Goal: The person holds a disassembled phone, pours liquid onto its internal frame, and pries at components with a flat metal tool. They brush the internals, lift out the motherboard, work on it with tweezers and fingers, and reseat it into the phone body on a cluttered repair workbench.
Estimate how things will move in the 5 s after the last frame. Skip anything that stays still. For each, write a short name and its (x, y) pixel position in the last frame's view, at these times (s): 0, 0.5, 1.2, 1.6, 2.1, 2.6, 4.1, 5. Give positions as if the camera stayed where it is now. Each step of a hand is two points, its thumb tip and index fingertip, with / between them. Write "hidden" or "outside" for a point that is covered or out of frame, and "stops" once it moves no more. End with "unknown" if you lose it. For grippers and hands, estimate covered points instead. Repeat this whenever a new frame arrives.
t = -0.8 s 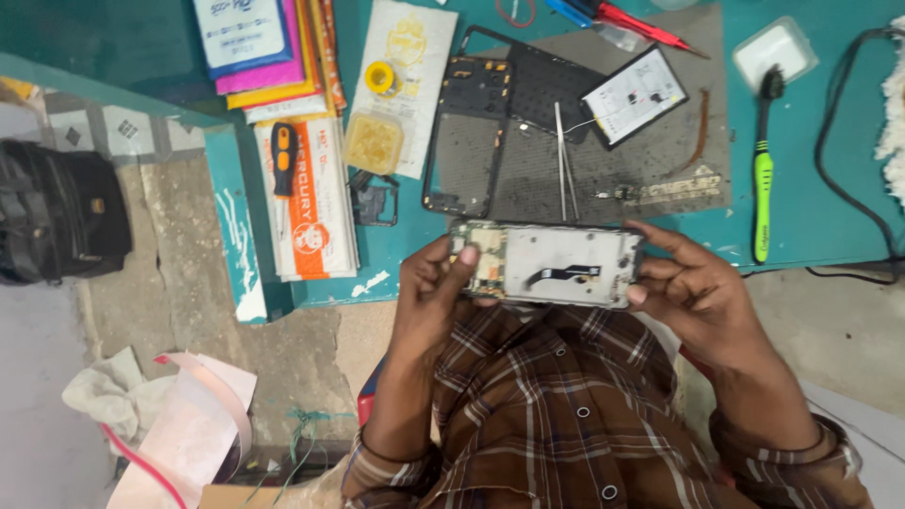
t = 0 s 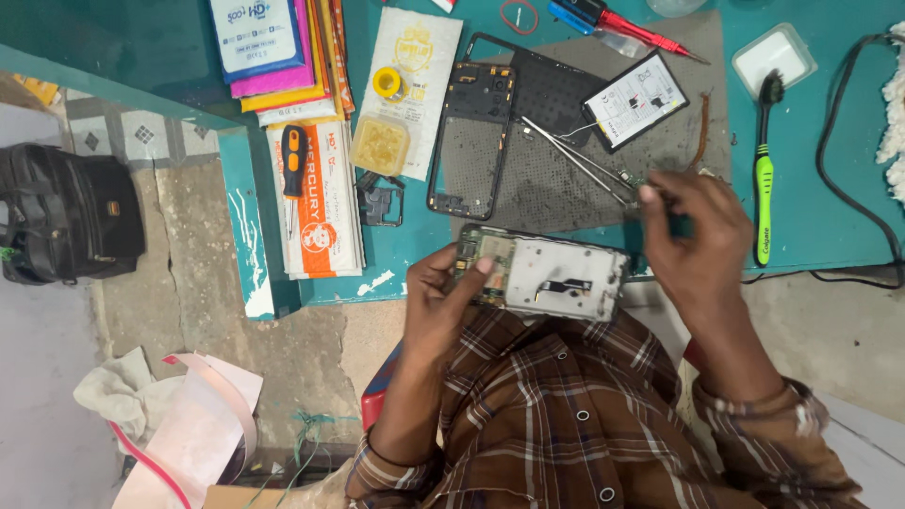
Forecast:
opened phone body with motherboard: (542, 273) (589, 265) (576, 228) (566, 218) (585, 223) stops
thin white antenna cable: (567, 134) (567, 134) (567, 134) (567, 134) (567, 134) (567, 134) (583, 106) (597, 275)
left hand: (492, 262)/(498, 257) (501, 246)/(539, 248) (497, 257)/(492, 245) (514, 268)/(524, 225) (518, 246)/(520, 216) (508, 232)/(497, 237) (512, 213)/(505, 215) (574, 245)/(542, 210)
right hand: (634, 198)/(644, 181) (575, 307)/(569, 239) (547, 259)/(557, 204) (538, 253)/(545, 197) (668, 207)/(686, 194) (668, 207)/(689, 222) (615, 125)/(615, 118) (618, 309)/(616, 291)

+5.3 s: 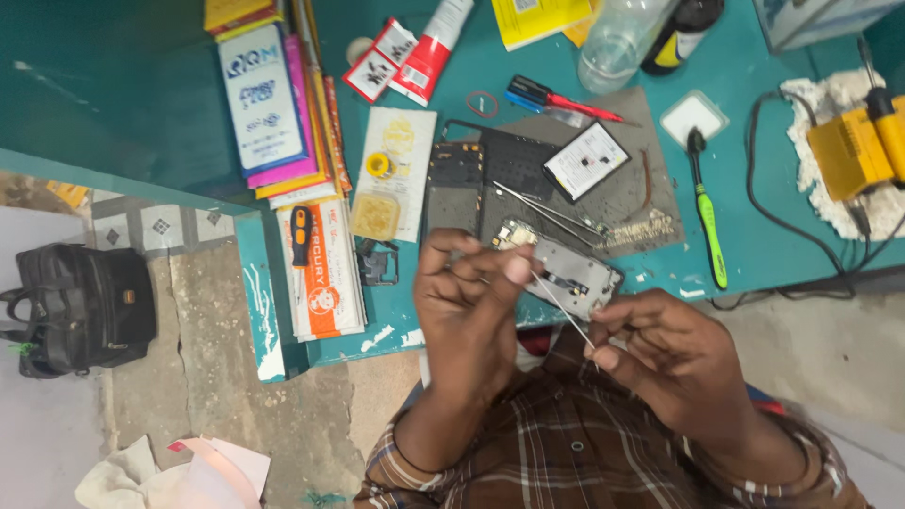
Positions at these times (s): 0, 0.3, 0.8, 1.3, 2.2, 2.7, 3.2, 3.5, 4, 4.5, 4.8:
thin white antenna cable: (561, 307) (549, 298) (566, 281) (584, 280) (600, 315) (593, 308) (588, 296) (616, 287) (624, 306) stops
left hand: (515, 266)/(480, 244) (498, 245)/(462, 231) (508, 252)/(471, 232) (571, 296)/(535, 264) (592, 324)/(547, 289) (584, 310)/(533, 272) (563, 294)/(525, 248) (511, 266)/(485, 244) (511, 257)/(486, 225) (516, 262)/(480, 213) (517, 257)/(479, 208)
right hand: (602, 356)/(599, 317) (595, 360)/(600, 325) (617, 314)/(600, 298) (596, 307)/(585, 288) (598, 319)/(613, 305) (595, 304)/(608, 296) (599, 298)/(610, 290) (615, 293)/(628, 288) (632, 322)/(625, 310) (629, 318)/(621, 308) (629, 314)/(622, 307)

